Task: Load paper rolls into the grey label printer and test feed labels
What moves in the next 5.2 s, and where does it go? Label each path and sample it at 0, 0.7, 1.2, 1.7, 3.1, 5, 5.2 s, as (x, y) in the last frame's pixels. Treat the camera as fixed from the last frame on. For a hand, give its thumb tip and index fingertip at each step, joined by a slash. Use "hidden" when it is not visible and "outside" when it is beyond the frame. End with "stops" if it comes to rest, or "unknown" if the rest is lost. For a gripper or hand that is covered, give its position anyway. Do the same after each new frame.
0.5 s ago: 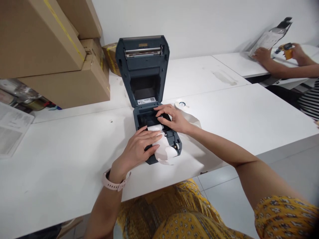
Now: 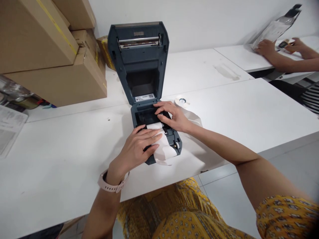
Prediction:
grey label printer with hinged lid: (146, 95) (146, 95) (146, 95) (145, 97) (155, 128) (156, 129) (156, 123)
left hand: (159, 144)/(164, 136) (158, 143)/(163, 138) (154, 139)/(152, 146) (114, 120)/(116, 117) (148, 145)/(133, 129) unknown
right hand: (158, 116)/(156, 115) (158, 116)/(155, 115) (163, 111)/(156, 106) (169, 9)/(146, 28) (170, 138)/(157, 129) (177, 156)/(179, 123) (184, 141)/(186, 97)

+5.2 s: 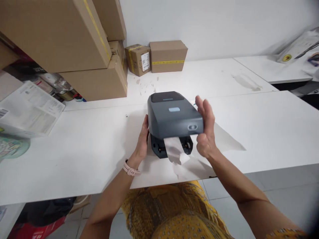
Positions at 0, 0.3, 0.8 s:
grey label printer with hinged lid: (172, 121) (168, 103) (165, 99)
left hand: (147, 126)/(148, 114) (157, 130)/(151, 115) (157, 131)/(161, 129)
right hand: (198, 137)/(203, 99) (191, 61)/(196, 25) (179, 53)/(178, 34)

